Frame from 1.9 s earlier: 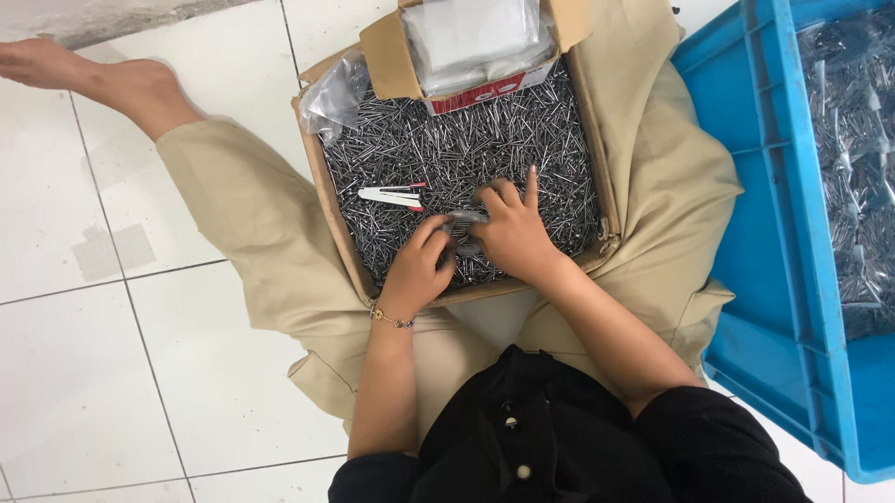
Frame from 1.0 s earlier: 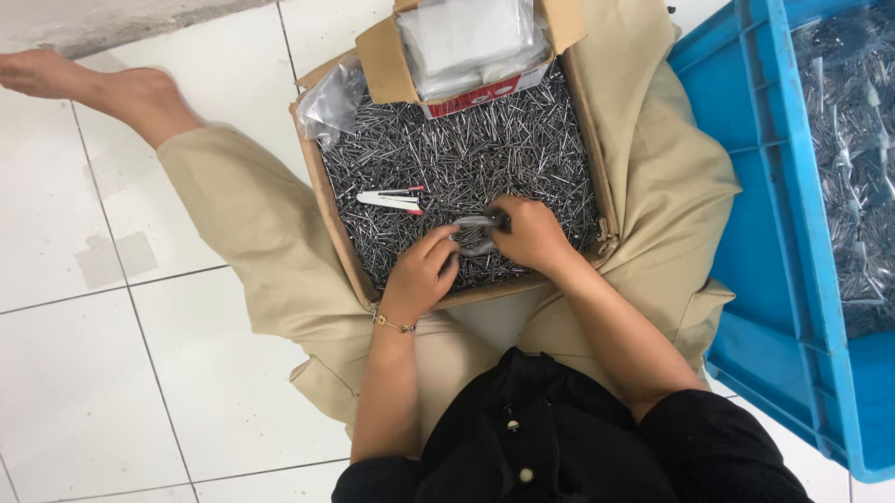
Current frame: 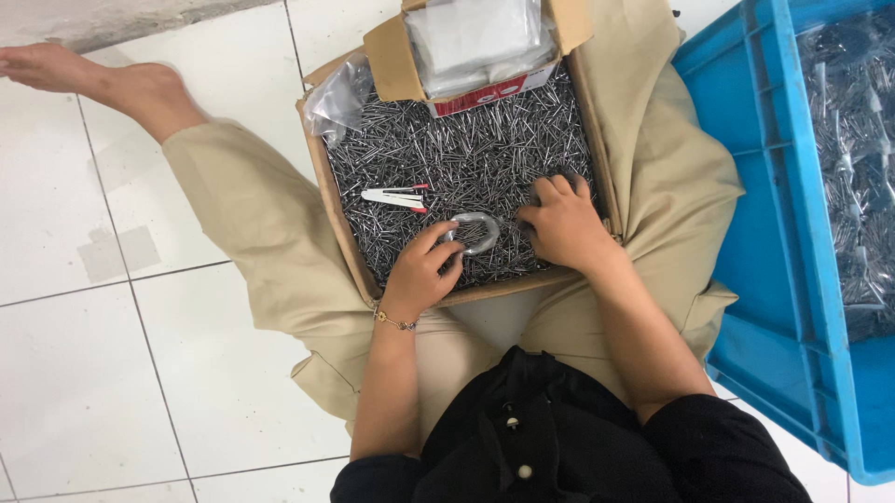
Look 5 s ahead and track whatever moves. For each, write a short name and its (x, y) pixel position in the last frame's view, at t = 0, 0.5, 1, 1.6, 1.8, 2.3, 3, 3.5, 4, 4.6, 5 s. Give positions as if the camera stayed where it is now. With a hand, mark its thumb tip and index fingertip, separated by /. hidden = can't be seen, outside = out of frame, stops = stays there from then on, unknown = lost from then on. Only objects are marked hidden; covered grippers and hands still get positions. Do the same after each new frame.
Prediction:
right hand: (532, 231)/(525, 219) (522, 231)/(524, 224) (527, 237)/(529, 222) (532, 230)/(521, 224) (526, 227)/(520, 222) (487, 232)/(487, 227) (476, 227)/(474, 226) (474, 233)/(480, 227) (519, 232)/(521, 224) (468, 238)/(475, 231) (518, 217)/(519, 206)

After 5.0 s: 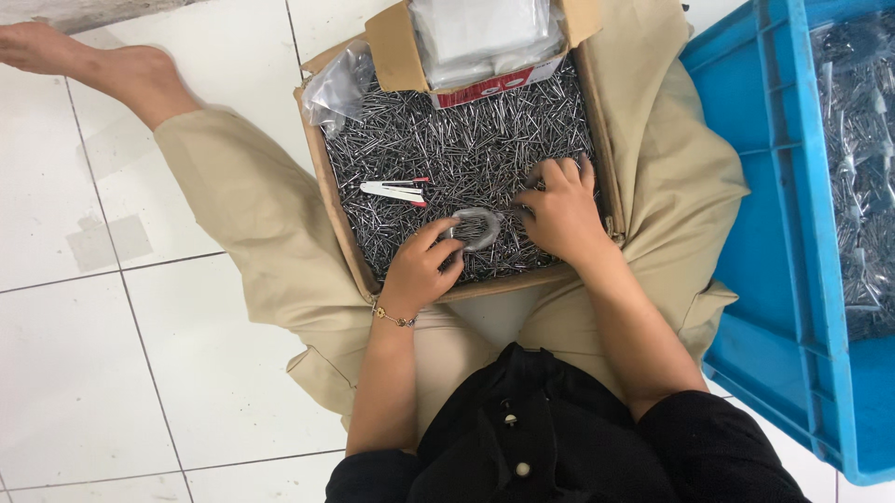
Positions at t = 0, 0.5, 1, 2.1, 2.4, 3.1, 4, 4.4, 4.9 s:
right hand: (520, 213)/(522, 203) (529, 222)/(531, 211) (485, 233)/(491, 223) (515, 226)/(519, 211) (522, 229)/(528, 218) (521, 232)/(528, 223) (531, 243)/(539, 219) (536, 228)/(543, 209) (494, 222)/(493, 213)

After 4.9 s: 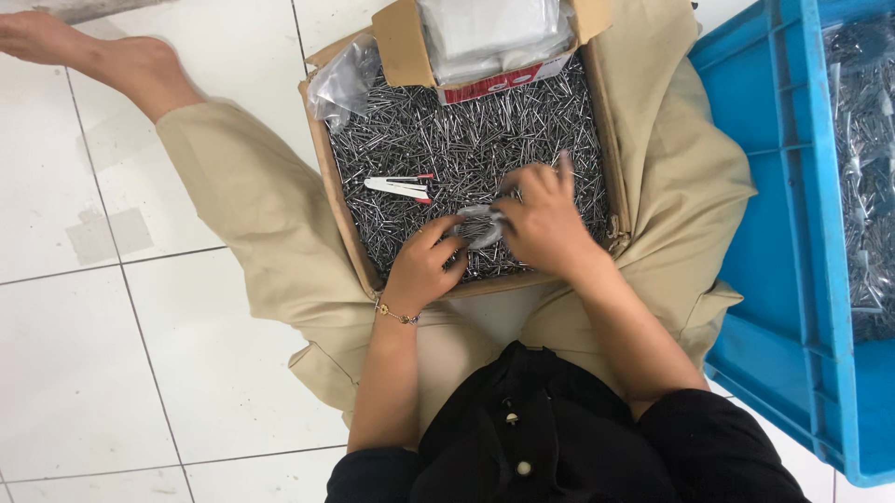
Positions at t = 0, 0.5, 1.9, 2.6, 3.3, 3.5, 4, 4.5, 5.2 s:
right hand: (501, 220)/(500, 211) (531, 218)/(530, 213) (494, 232)/(497, 225) (485, 225)/(491, 218) (482, 221)/(484, 223) (486, 219)/(486, 219) (482, 235)/(482, 221) (476, 240)/(481, 227) (481, 237)/(485, 230)

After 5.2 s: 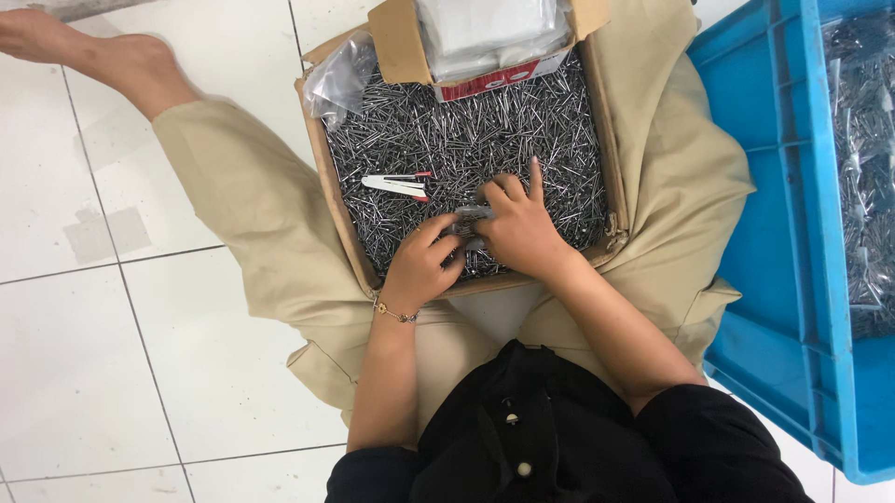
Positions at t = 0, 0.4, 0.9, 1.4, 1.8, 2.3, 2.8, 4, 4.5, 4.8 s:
right hand: (479, 236)/(483, 228) (483, 230)/(484, 220) (481, 225)/(481, 216) (484, 229)/(482, 221) (478, 227)/(477, 220) (479, 229)/(476, 223) (485, 222)/(483, 218) (481, 222)/(474, 215) (526, 216)/(530, 211) (533, 217)/(536, 208)

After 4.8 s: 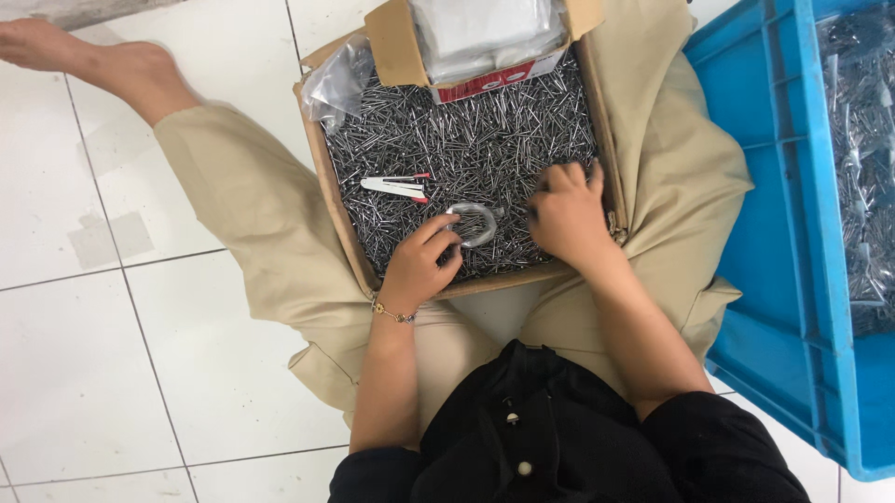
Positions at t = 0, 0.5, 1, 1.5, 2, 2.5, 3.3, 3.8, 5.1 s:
right hand: (532, 215)/(535, 207) (480, 227)/(482, 222) (459, 231)/(465, 226) (470, 217)/(473, 220) (484, 221)/(485, 220) (476, 224)/(473, 220) (496, 212)/(495, 206) (515, 239)/(513, 232) (523, 215)/(523, 208)

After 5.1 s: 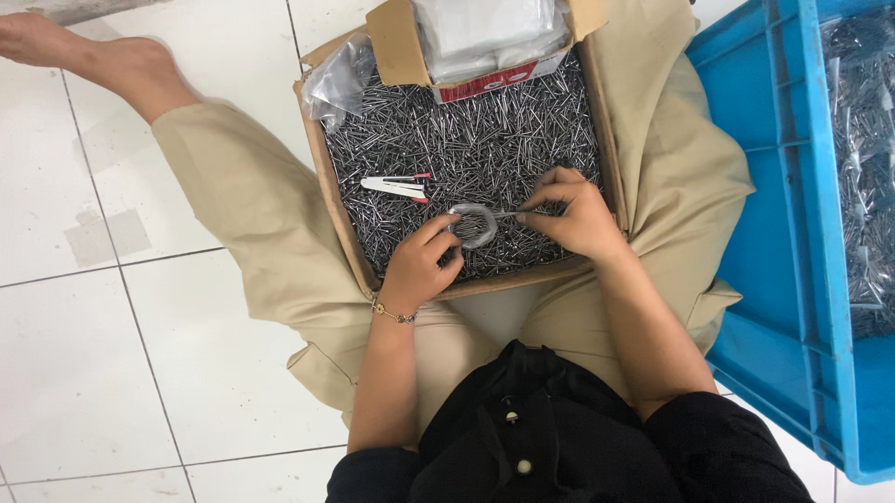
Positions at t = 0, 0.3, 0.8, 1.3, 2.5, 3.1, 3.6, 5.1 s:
pinch of steel nails: (512, 214) (479, 214) (472, 214) (462, 218) hidden hidden hidden hidden
right hand: (523, 217)/(524, 210) (488, 223)/(490, 213) (485, 222)/(487, 211) (475, 225)/(477, 216) (479, 228)/(481, 221) (519, 256)/(511, 239) (540, 238)/(533, 233) (482, 219)/(480, 212)

